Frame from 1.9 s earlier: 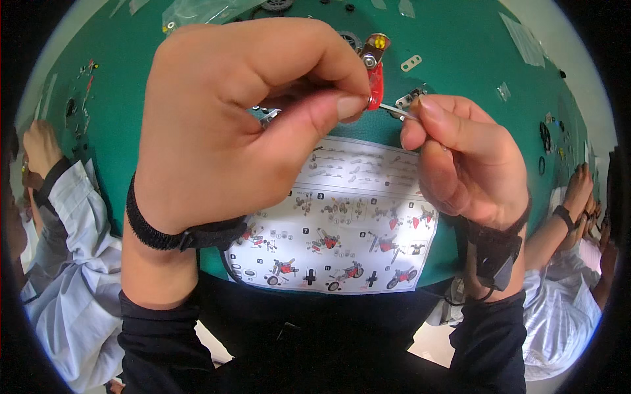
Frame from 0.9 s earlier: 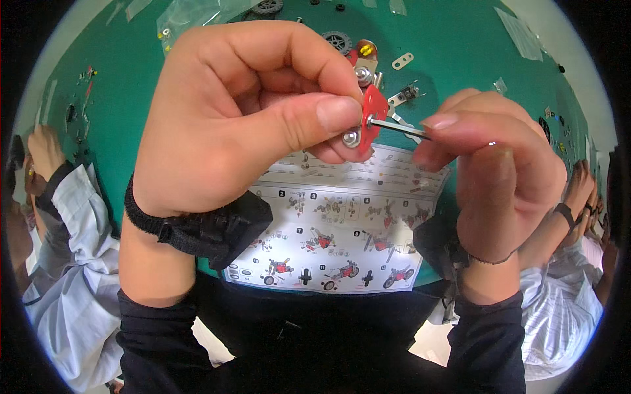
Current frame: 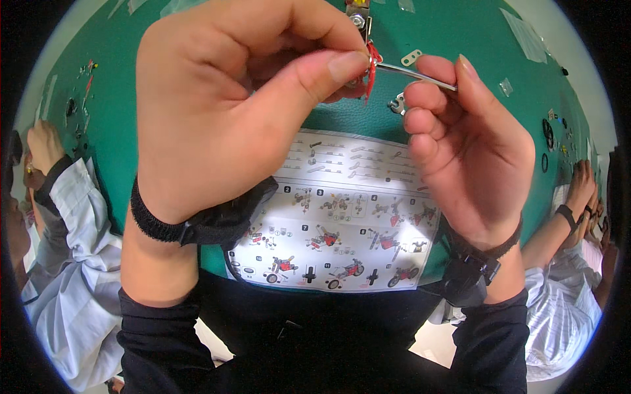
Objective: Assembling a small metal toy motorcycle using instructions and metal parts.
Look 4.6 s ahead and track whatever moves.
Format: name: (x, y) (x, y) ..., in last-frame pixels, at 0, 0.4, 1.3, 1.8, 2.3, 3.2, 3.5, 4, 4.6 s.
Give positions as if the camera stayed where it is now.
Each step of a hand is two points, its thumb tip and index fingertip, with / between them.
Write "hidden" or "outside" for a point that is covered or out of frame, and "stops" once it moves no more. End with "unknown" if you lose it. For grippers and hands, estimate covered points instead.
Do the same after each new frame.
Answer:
metal frame assembly with red triangular plate: (369, 61) (357, 68) (374, 61) (414, 73) (406, 86) (394, 82) (388, 78) (385, 82) (381, 87)
L-shaped metal key screwdriver: (419, 76) (413, 73) (404, 69) hidden hidden hidden hidden hidden hidden
paper instruction sheet: (330, 209) (330, 209) (330, 209) (330, 209) (330, 209) (330, 209) (330, 209) (336, 207) (342, 216)
left hand: (331, 61)/(337, 48) (362, 39)/outside (351, 53)/(353, 21) (382, 69)/(385, 20) (380, 110)/(386, 28) (372, 101)/(391, 38) (396, 101)/(393, 57) (344, 86)/(329, 61) (402, 113)/(389, 78)
right hand: (470, 61)/(411, 52) (483, 71)/(422, 57) (418, 73)/(404, 49) (438, 63)/(413, 95) (444, 73)/(418, 81) (447, 93)/(442, 75) (410, 85)/(402, 55) (438, 122)/(431, 96) (401, 136)/(394, 106)

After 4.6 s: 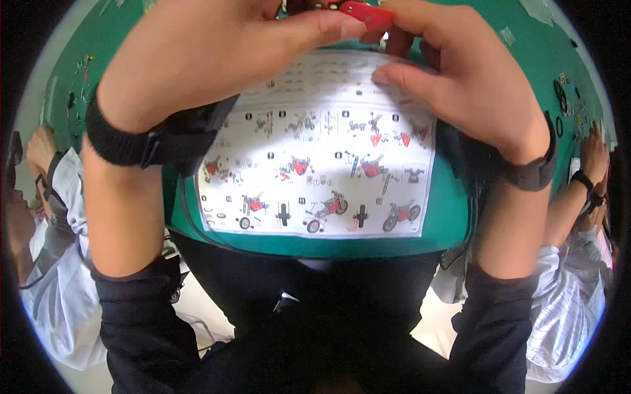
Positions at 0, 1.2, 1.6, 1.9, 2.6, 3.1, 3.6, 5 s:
metal frame assembly with red triangular plate: (363, 13) (370, 9) (363, 23) (361, 29) (362, 10) outside outside outside
paper instruction sheet: (314, 143) (294, 121) stops
left hand: (385, 33)/(371, 3) outside outside/(344, 9) (341, 3)/(338, 6) outside (321, 27)/outside (314, 9)/outside unknown
right hand: (394, 69)/(383, 36) (415, 11)/(402, 14) outside outside/(381, 5) (398, 12)/(388, 23) outside (375, 20)/(351, 24) (385, 13)/(370, 21)

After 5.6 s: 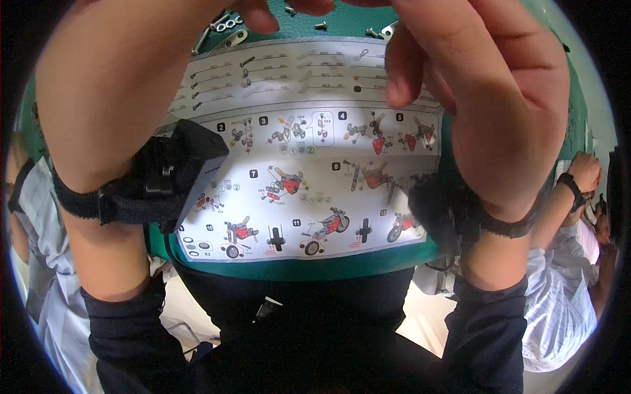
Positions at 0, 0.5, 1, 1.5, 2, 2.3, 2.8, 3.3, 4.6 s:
metal frame assembly with red triangular plate: (386, 15) (372, 51) (369, 26) (370, 24) (370, 22) (370, 33) (397, 29) (391, 69) outside
L-shaped metal key screwdriver: hidden (409, 24) (411, 2) stops
left hand: outside (344, 8)/outside (313, 3)/outside outside outside outside outside outside/(361, 33) outside
right hand: (383, 43)/(373, 37) (458, 60)/(449, 47) (429, 74)/(427, 48) (432, 84)/(436, 50) (431, 84)/(435, 46) (432, 80)/(432, 47) (450, 104)/(432, 26) (426, 115)/(421, 52) (456, 44)/(437, 13)

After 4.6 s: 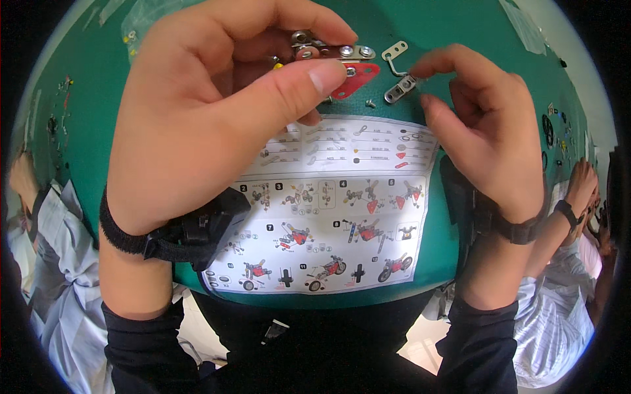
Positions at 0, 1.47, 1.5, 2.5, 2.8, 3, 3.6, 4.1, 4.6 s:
metal frame assembly with red triangular plate: (350, 69) (365, 99) (365, 103) (358, 122) (357, 124) (363, 127) (393, 118) (380, 102) (359, 80)
small silver bracket subassembly: (401, 90) (438, 64) (439, 64) (386, 87) (389, 89) (398, 84) (421, 75) (412, 67) (401, 59)
left hand: (337, 69)/(336, 41) (361, 108)/(337, 65) (365, 111)/(341, 68) (292, 135)/(291, 93) (350, 113)/(339, 76) (350, 123)/(343, 92) (372, 114)/(370, 71) (383, 90)/(383, 49) (316, 70)/(331, 33)
right hand: (436, 104)/(420, 74) (431, 77)/(439, 69) (433, 78)/(441, 70) (408, 106)/(405, 92) (407, 99)/(396, 83) (415, 98)/(397, 74) (408, 124)/(405, 86) (384, 119)/(376, 85) (377, 124)/(387, 79)

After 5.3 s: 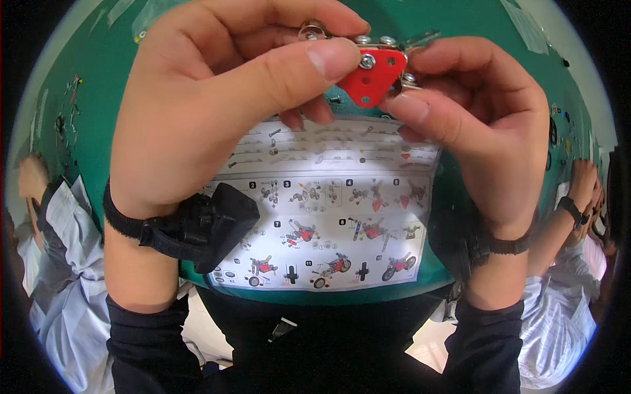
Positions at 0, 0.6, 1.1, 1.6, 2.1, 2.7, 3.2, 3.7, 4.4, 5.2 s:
metal frame assembly with red triangular plate: (368, 65) (395, 79) (400, 86) (411, 94) (408, 89) (365, 93) (370, 90) (373, 86) (365, 100) (352, 90)
small silver bracket subassembly: (410, 67) (435, 76) (435, 84) (448, 90) (450, 91) (438, 98) (442, 103) (438, 97) (443, 102) (414, 94)
left hand: (330, 51)/(336, 31) (351, 68)/(352, 46) (356, 66)/(348, 45) (366, 81)/(361, 57) (368, 94)/(366, 63) (359, 140)/(369, 62) (358, 139)/(366, 64) (372, 135)/(348, 49) (361, 140)/(373, 71) (354, 115)/(360, 75)
right hand: (406, 106)/(420, 58) (432, 118)/(446, 80) (426, 124)/(447, 75) (444, 132)/(459, 78) (442, 134)/(461, 84) (427, 133)/(451, 91) (422, 138)/(441, 92) (418, 155)/(448, 102) (420, 150)/(443, 97) (410, 138)/(422, 87)

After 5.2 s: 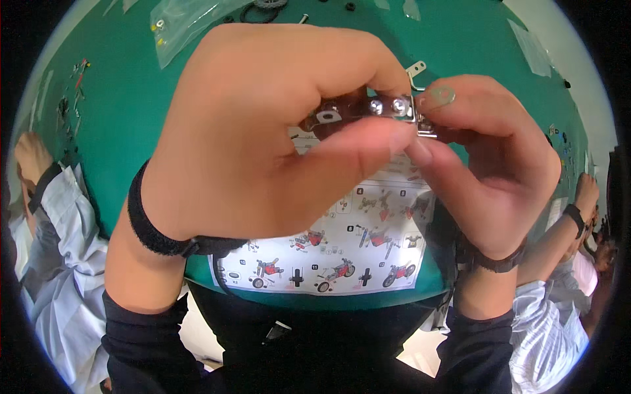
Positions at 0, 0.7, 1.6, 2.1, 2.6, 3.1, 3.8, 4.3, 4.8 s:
metal frame assembly with red triangular plate: (370, 108) (375, 126) (396, 122) (406, 108) (398, 105) (400, 102) (408, 102) (399, 102) (331, 54)
small silver bracket subassembly: (424, 114) (407, 89) (427, 88) (433, 98) (429, 100) (439, 99) (445, 107) (432, 108) (373, 35)
left hand: (370, 132)/(379, 95) (395, 108)/(391, 97) (379, 90)/(372, 80) (386, 127)/(371, 91) (376, 127)/(371, 81) (381, 122)/(381, 70) (408, 111)/(396, 77) (377, 114)/(363, 83) (330, 5)/(340, 27)
right hand: (417, 154)/(433, 109) (417, 134)/(433, 81) (437, 124)/(446, 85) (440, 143)/(452, 98) (426, 150)/(442, 101) (423, 154)/(435, 94) (435, 159)/(444, 105) (433, 160)/(441, 108) (567, 88)/(522, 42)

